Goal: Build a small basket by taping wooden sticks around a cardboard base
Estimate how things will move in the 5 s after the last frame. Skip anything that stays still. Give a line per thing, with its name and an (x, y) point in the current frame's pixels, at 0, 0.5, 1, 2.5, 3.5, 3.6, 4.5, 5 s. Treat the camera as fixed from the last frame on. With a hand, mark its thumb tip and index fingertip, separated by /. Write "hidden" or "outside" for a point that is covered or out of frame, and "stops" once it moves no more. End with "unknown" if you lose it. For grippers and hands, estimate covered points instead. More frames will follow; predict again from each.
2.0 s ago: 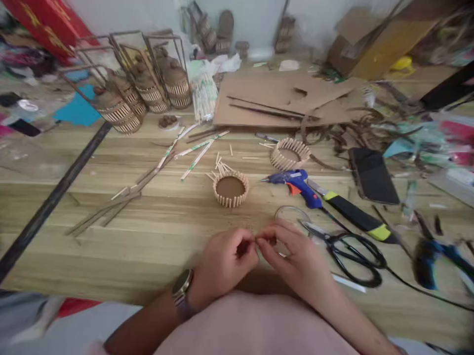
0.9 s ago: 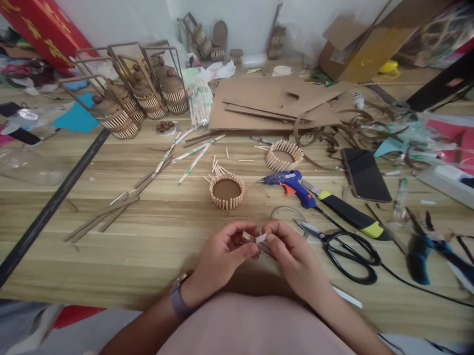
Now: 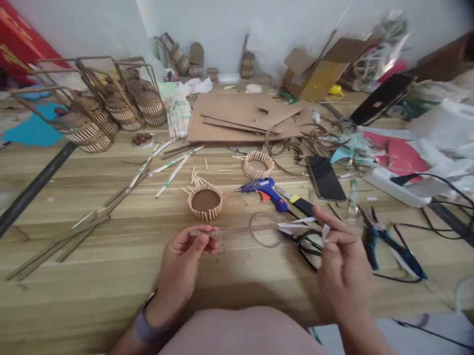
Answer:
round stick basket with cardboard base: (205, 201) (205, 201) (205, 201) (205, 201) (205, 218) (203, 218) (180, 209) (191, 213)
long brown cardboard strip: (237, 233) (245, 234) (245, 249) (199, 222) (260, 241) (264, 244) (307, 251) (270, 246)
white tape backing strip: (305, 223) (345, 233) hidden hidden hidden hidden hidden hidden
left hand: (211, 234)/(208, 230) (209, 235)/(204, 230) (210, 235)/(207, 231) (175, 218)/(174, 218) (181, 211)/(199, 206) (174, 210)/(198, 206) (150, 207)/(177, 198) (159, 210)/(186, 202)
right hand: (318, 238)/(316, 244) (390, 224)/(382, 224) (413, 195)/(402, 201) (215, 225)/(221, 227) (252, 223)/(256, 230) (248, 224)/(253, 231) (312, 239)/(306, 245) unknown

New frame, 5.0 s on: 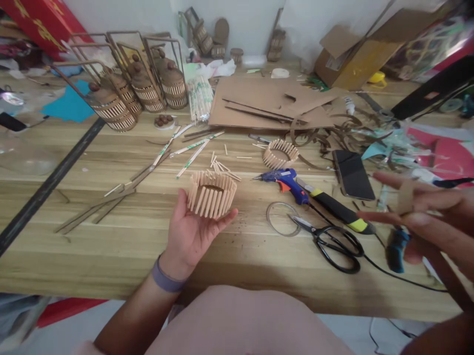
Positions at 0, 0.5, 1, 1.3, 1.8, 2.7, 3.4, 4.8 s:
round stick basket with cardboard base: (212, 194) (232, 198) (230, 198) (232, 197) (233, 198) stops
long brown cardboard strip: (296, 231) (263, 225) (246, 230) (246, 230) (246, 230) (239, 228) (237, 227) (249, 223)
left hand: (183, 188)/(208, 182) (212, 197)/(222, 180) (238, 227)/(208, 180) (238, 223)/(210, 182) (234, 219)/(211, 182) (221, 206)/(216, 184) (221, 205)/(215, 181) (237, 225)/(210, 184)

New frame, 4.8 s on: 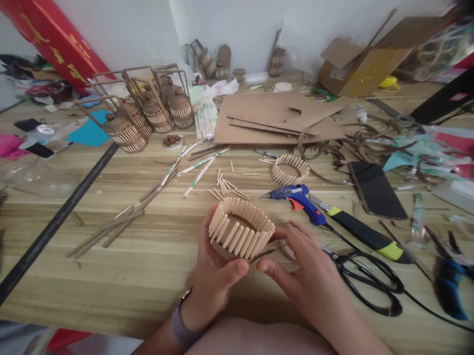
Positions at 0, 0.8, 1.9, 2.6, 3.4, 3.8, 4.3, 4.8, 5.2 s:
round stick basket with cardboard base: (241, 229) (243, 230) (235, 226) (236, 224) (229, 222) (234, 227) (238, 231) (243, 232) (241, 222)
long brown cardboard strip: (259, 255) (249, 261) (253, 252) (250, 255) (252, 269) (248, 259) (245, 265) (246, 267) (255, 251)
left hand: (245, 260)/(216, 207) (253, 263)/(217, 213) (231, 245)/(212, 207) (225, 242)/(219, 205) (221, 240)/(207, 209) (215, 241)/(225, 214) (213, 247)/(229, 213) (218, 248)/(229, 207) (220, 237)/(212, 212)
right hand: (258, 255)/(266, 242) (271, 251)/(265, 264) (285, 262)/(275, 271) (268, 250)/(267, 244) (285, 291)/(289, 301) (274, 248)/(277, 260) (267, 244)/(267, 252) (262, 246)/(264, 253) (256, 243)/(258, 252)

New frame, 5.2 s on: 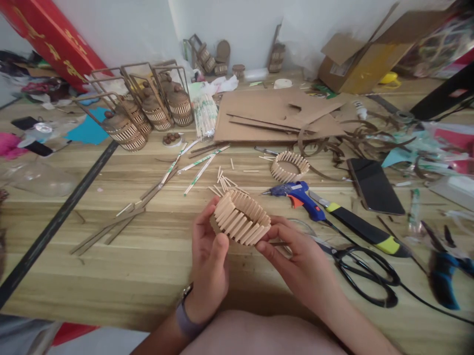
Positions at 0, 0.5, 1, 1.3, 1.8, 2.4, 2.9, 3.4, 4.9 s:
round stick basket with cardboard base: (241, 218) (239, 223) (219, 217) (212, 211) (218, 216) (226, 229) (232, 232) (239, 234) (220, 223)
long brown cardboard strip: (256, 246) (240, 255) (250, 248) (249, 247) (246, 248) (246, 261) (243, 289) (242, 275) (227, 258)
left hand: (221, 232)/(213, 209) (257, 253)/(212, 210) (234, 240)/(191, 202) (211, 229)/(198, 199) (199, 233)/(212, 203) (191, 242)/(227, 207) unknown
right hand: (257, 238)/(258, 247) (257, 247)/(256, 252) (270, 256)/(266, 225) (291, 257)/(295, 253) (297, 247)/(296, 254) (279, 232)/(281, 239) (273, 239)/(276, 248) (273, 250)/(277, 261) (258, 281)/(271, 284)

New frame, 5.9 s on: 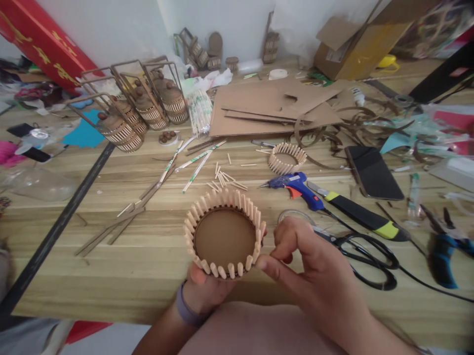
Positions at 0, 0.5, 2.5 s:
round stick basket with cardboard base: (224, 233) (241, 227) (237, 227)
long brown cardboard strip: (241, 274) (234, 257) (232, 264)
left hand: (189, 257)/(226, 217) (210, 219)/(251, 220) (228, 266)/(236, 211)
right hand: (257, 245)/(283, 266) (261, 248)/(258, 230) (260, 239)/(266, 249)

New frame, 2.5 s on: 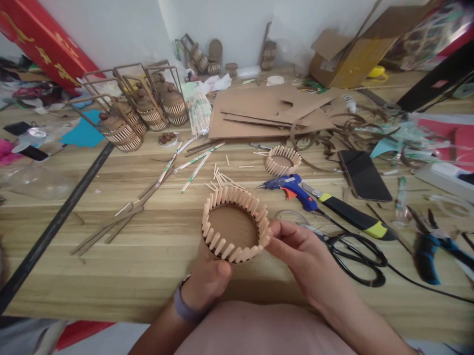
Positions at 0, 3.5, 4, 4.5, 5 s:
round stick basket with cardboard base: (235, 224) (240, 210) stops
short brown cardboard strip: hidden (337, 207) (282, 249) (279, 254) (274, 263)
left hand: (225, 261)/(234, 210) (264, 256)/(277, 252) (272, 257)/(270, 256) (275, 267)/(277, 260) (272, 258)/(271, 265)
right hand: (256, 236)/(262, 246) (340, 198)/(338, 200) (298, 253)/(301, 260) (286, 255)/(285, 262) (287, 257)/(284, 260)

